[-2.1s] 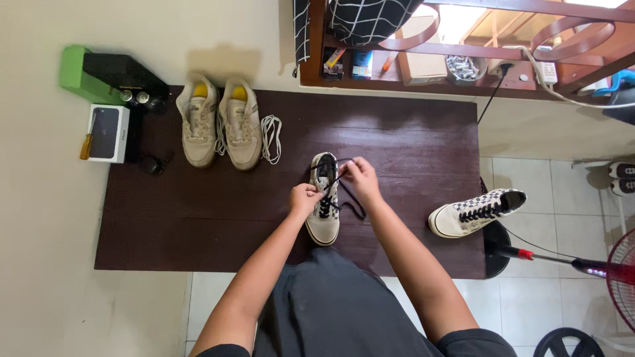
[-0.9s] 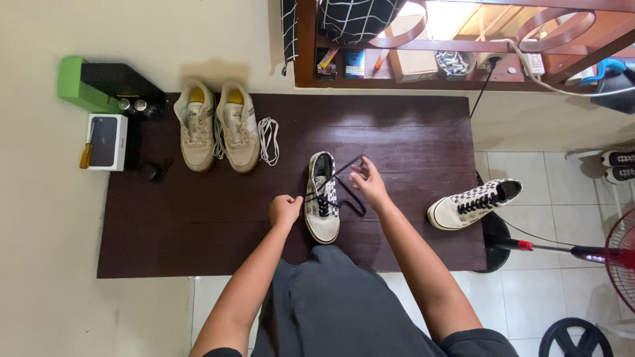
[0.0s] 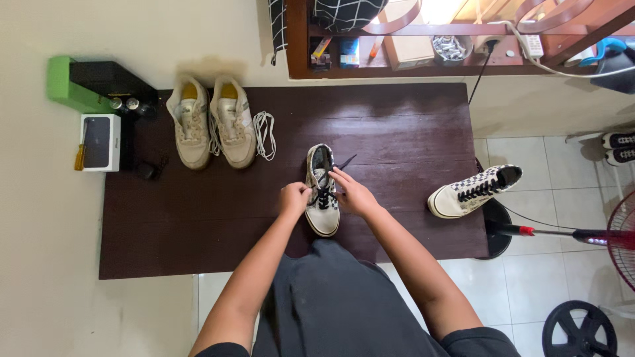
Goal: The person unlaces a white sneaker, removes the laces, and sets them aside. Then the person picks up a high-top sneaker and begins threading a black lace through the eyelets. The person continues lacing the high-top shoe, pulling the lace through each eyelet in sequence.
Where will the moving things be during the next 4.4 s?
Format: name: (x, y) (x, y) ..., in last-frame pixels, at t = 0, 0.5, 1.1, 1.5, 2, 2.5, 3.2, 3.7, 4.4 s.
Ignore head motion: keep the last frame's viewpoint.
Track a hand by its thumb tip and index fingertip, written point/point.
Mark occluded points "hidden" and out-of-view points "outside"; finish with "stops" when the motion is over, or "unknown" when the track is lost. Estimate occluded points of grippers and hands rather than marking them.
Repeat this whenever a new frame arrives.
left hand: (311, 189)/(308, 190) (297, 196)/(288, 189) (310, 189)/(306, 189) (289, 201)/(283, 202) (320, 189)/(315, 189) (286, 206)/(282, 203) (320, 208)/(312, 199) (320, 171)/(318, 173) (315, 167)/(315, 168)
right hand: (336, 196)/(330, 172) (335, 197)/(329, 173) (337, 196)/(330, 172) (337, 195)/(329, 172) (338, 195)/(331, 171) (340, 195)/(331, 172) (336, 202)/(340, 200) (323, 191)/(322, 185) (328, 169)/(322, 164)

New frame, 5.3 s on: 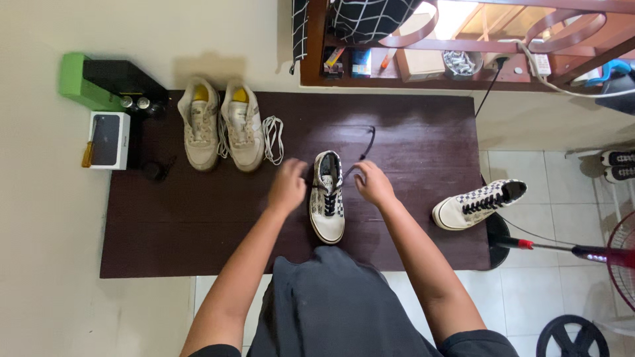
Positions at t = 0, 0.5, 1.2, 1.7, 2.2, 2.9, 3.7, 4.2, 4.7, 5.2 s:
left hand: (299, 180)/(302, 163) (318, 207)/(328, 182) (313, 205)/(327, 182) stops
right hand: (356, 178)/(354, 166) (339, 200)/(332, 194) (337, 200)/(336, 195) (337, 197)/(343, 196) (342, 196)/(344, 194) (338, 192)/(343, 192) (344, 200)/(346, 195) (342, 191)/(344, 189) (352, 203)/(355, 199) (340, 194)/(346, 190)

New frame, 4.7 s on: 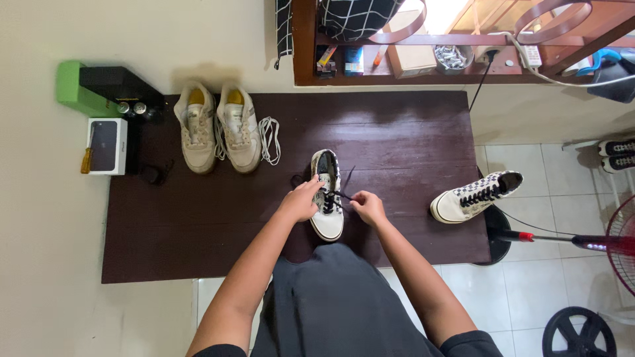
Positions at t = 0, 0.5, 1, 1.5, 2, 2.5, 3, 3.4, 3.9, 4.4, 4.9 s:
right hand: (351, 202)/(353, 198) (338, 193)/(344, 190) (344, 182)/(335, 171) (343, 178)/(345, 177) (346, 180)/(339, 175) (336, 180)/(340, 175) (352, 202)/(356, 202) (344, 202)/(349, 192) (354, 199)/(355, 199) (341, 200)/(346, 191) (362, 204)/(362, 200)

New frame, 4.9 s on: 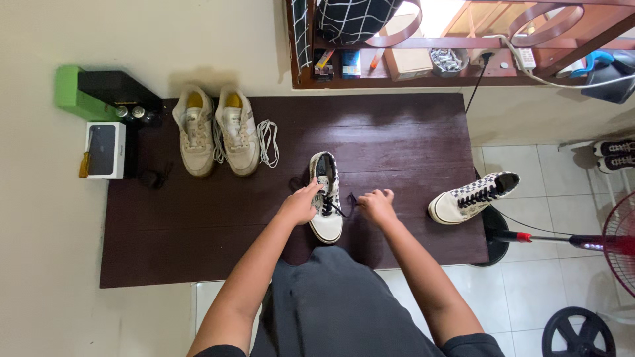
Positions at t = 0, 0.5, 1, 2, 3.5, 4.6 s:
black shoelace: (332, 203) (328, 205) (324, 204) (324, 203) (324, 204) (318, 202)
left hand: (311, 209)/(321, 184) (315, 209)/(313, 208) (317, 194)/(318, 192) (320, 200)/(320, 200) (321, 196)/(314, 197) (304, 196)/(301, 197)
right hand: (360, 207)/(361, 203) (353, 195)/(353, 182) (320, 193)/(320, 183) (320, 187)/(319, 183) (325, 191)/(322, 184) (331, 198)/(319, 186)

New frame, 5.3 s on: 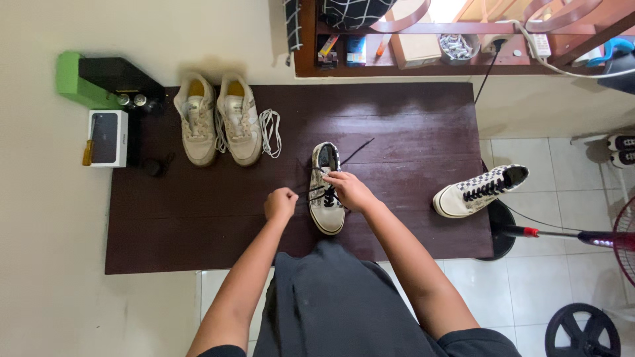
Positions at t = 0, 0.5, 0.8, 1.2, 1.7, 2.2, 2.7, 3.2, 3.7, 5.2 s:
left hand: (297, 195)/(294, 197) (320, 193)/(315, 186) (320, 188)/(317, 189) (283, 199)/(279, 200) (323, 192)/(316, 187) (271, 196)/(271, 197) (318, 207)/(315, 197) (301, 136)/(301, 147) (325, 184)/(329, 177) (317, 185)/(326, 174)
right hand: (339, 190)/(324, 178) (339, 189)/(322, 178) (340, 190)/(322, 177) (340, 190)/(322, 177) (339, 191)/(320, 178) (341, 189)/(322, 177) (337, 206)/(344, 201) (343, 139)/(346, 136) (335, 190)/(341, 189) (336, 188)/(344, 189)

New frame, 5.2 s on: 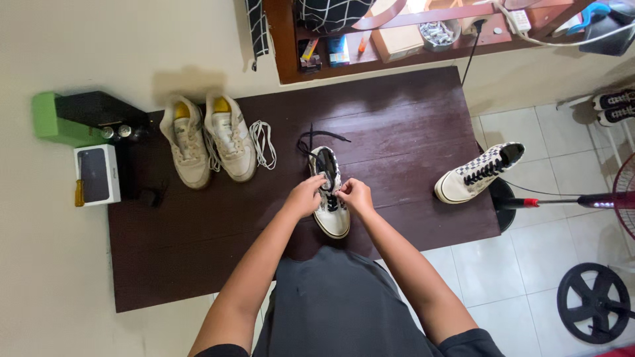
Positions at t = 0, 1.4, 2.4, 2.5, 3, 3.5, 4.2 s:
left hand: (317, 193)/(324, 180) (324, 195)/(313, 176) (303, 194)/(298, 194) stops
right hand: (336, 193)/(344, 193) (340, 192)/(343, 189) (345, 191)/(348, 189) (353, 189)/(355, 188) (333, 192)/(336, 190) (351, 189)/(351, 188) (334, 194)/(336, 186)

